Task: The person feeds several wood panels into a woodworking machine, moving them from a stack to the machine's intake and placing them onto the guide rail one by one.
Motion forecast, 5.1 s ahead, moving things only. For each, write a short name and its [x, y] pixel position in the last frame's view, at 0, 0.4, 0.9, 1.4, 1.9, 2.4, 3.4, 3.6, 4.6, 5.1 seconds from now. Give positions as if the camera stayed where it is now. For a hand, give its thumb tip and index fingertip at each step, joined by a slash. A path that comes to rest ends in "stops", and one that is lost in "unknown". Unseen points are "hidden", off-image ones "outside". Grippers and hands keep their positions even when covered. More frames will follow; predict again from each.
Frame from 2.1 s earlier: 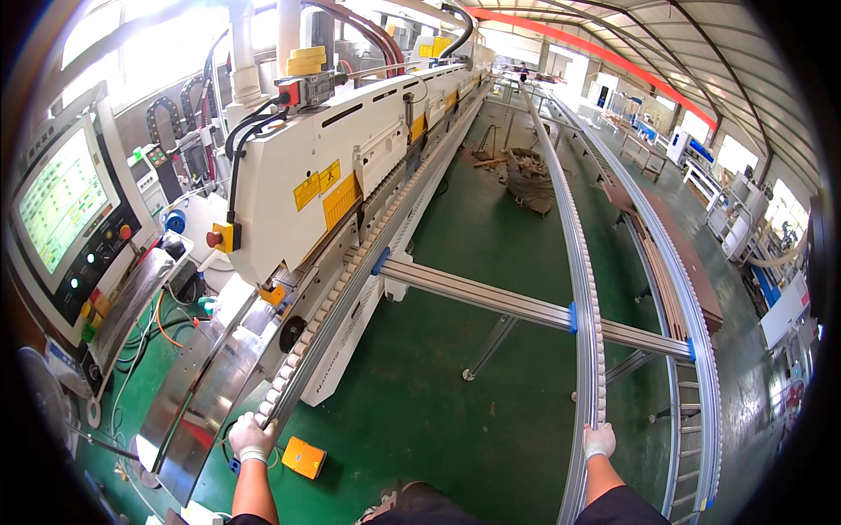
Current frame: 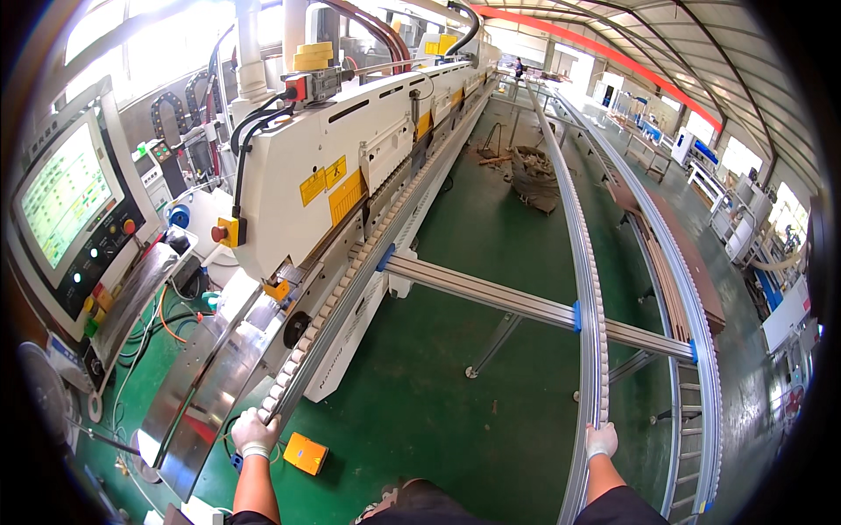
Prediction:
right hand: [591, 426]/[604, 430] [590, 426]/[604, 429] [590, 426]/[604, 429] [590, 425]/[604, 429] [589, 425]/[603, 429] [590, 426]/[604, 429] [590, 425]/[604, 428] [592, 426]/[606, 428] [328, 441]/[330, 439] [372, 411]/[380, 411]

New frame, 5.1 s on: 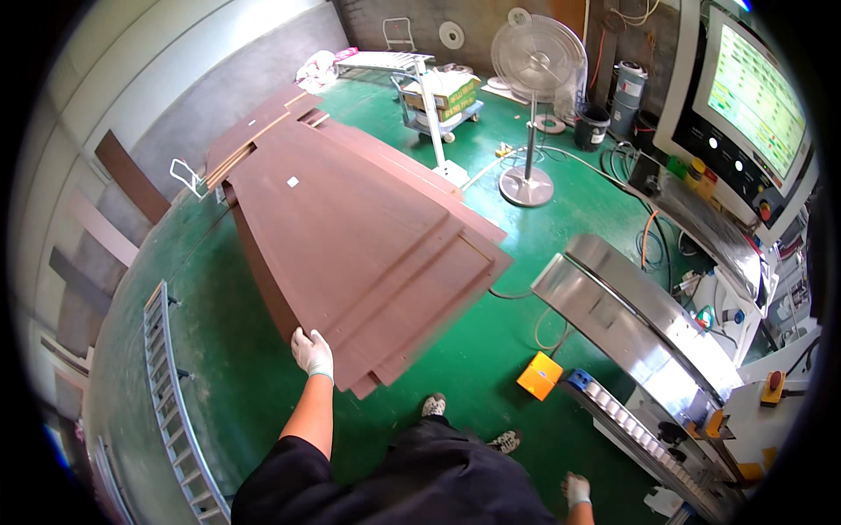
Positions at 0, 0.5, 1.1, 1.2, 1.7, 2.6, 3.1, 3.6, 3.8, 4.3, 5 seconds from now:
brown wood panel with white label: [335, 230] [310, 222] [305, 227] [305, 232] [329, 248] [403, 338] [487, 408] [485, 408] [475, 392] [466, 383] [449, 371]
left hand: [315, 330]/[303, 329] [312, 325]/[309, 331] [313, 353]/[319, 363] [310, 365]/[319, 374] [303, 357]/[318, 360] [326, 362]/[343, 367] [303, 315]/[320, 322] [312, 322]/[332, 330] [311, 330]/[335, 337] [314, 335]/[337, 341] [321, 331]/[340, 335]
right hand: [568, 470]/[564, 477] [481, 435]/[484, 435] [505, 448]/[509, 452] [495, 449]/[496, 455] [375, 393]/[380, 403] [495, 443]/[484, 445] outside outside outside outside outside

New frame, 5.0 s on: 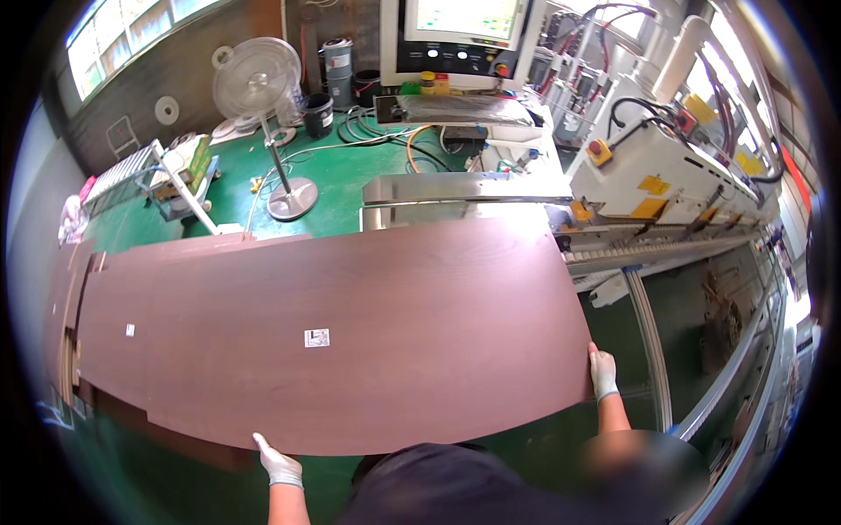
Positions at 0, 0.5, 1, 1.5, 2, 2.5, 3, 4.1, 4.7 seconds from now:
brown wood panel with white label: [371, 335] [482, 317] [494, 300] [504, 277] [527, 259] [595, 237] [506, 289] [612, 234] [629, 242]
left hand: [253, 430]/[268, 420] [264, 386]/[279, 380] [271, 398]/[266, 388] [263, 387]/[252, 388] [261, 407]/[261, 412] [341, 393]/[356, 384] [450, 409]/[443, 411] [431, 281]/[408, 255] [505, 255]/[487, 234]
right hand: [591, 344]/[590, 363] [572, 339]/[569, 351] [589, 340]/[584, 354] [592, 316]/[587, 329] [607, 321]/[603, 327] [635, 309]/[632, 316] [637, 317]/[649, 312] [580, 349]/[585, 339] [630, 329]/[630, 324]

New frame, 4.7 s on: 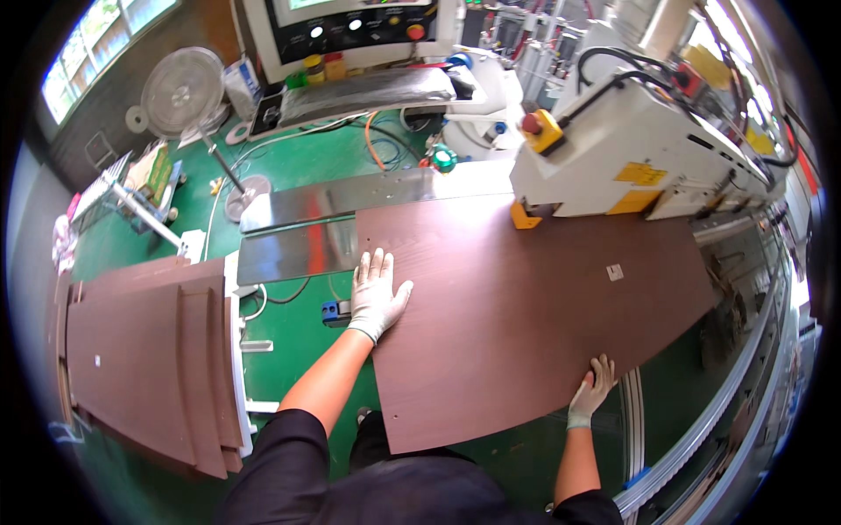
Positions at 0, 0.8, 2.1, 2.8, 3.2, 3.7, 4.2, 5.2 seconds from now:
brown wood panel with white label: [549, 308] [636, 281] [705, 314] stops
brown wood panel with round stickers: [127, 367] [127, 367] [122, 384] [119, 373] [111, 381] [113, 393] [121, 394] [122, 399]
left hand: [407, 284]/[386, 256] [414, 318]/[398, 300] [198, 452]/[193, 453] [209, 443]/[182, 442] [212, 450]/[188, 450] [209, 453]/[188, 463] [195, 462]/[194, 464] [209, 487]/[223, 479]
right hand: [588, 370]/[591, 360] [575, 374]/[579, 364] [478, 406]/[481, 408] [413, 427]/[415, 420] [428, 394]/[431, 393] [415, 397]/[418, 395] [413, 389]/[415, 389] [313, 425]/[319, 424]

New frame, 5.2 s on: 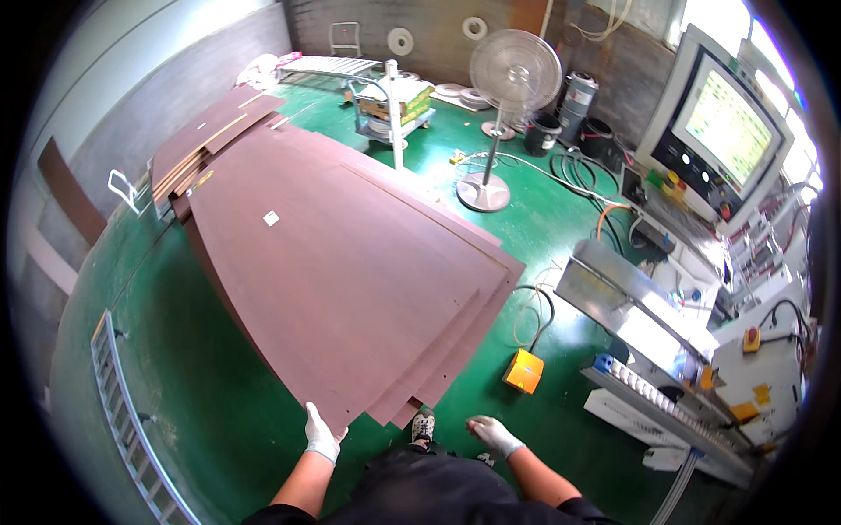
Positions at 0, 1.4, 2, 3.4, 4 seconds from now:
brown wood panel with round stickers: [328, 269] [543, 373] [588, 383] [691, 404] [699, 432]
left hand: [308, 400]/[327, 403] [366, 402]/[378, 401] [319, 352]/[341, 351] [449, 355]/[460, 359] [504, 421]/[514, 429]
right hand: [469, 423]/[468, 423] [568, 432]/[559, 432] [628, 459]/[628, 465] [640, 495]/[645, 507] [667, 502]/[669, 512]

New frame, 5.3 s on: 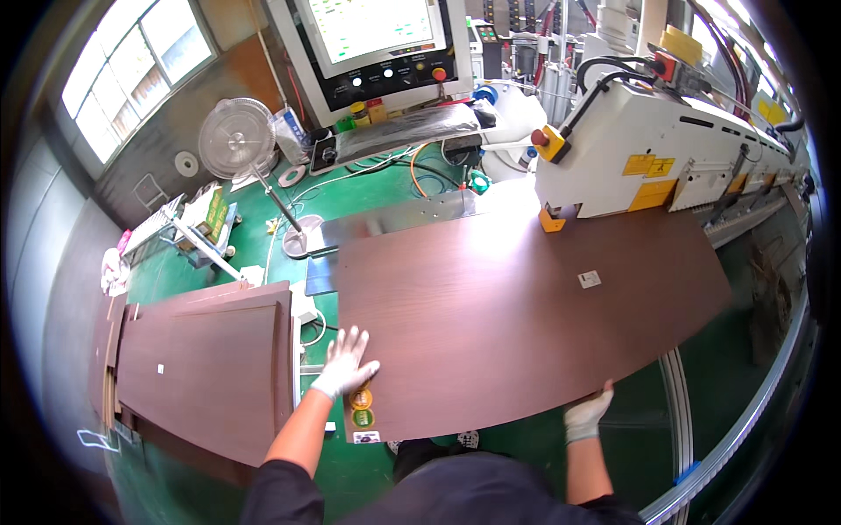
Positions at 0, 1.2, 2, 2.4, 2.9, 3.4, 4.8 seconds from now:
brown wood panel with round stickers: [526, 308] [691, 277] [704, 279] stops
brown wood panel with white label: [200, 374] hidden hidden [201, 372] [192, 383] [178, 400] [204, 393]
left hand: [379, 366]/[365, 334] [481, 288]/[470, 266] [451, 349]/[447, 321] [260, 437]/[247, 440] [274, 448]/[290, 457] [276, 467]/[294, 473] [316, 472]/[339, 469]
right hand: [611, 377]/[597, 362] [570, 379]/[559, 379] [566, 371]/[563, 373] [525, 430]/[524, 435] [462, 382]/[462, 381] [449, 437]/[450, 437] [330, 366]/[334, 375]

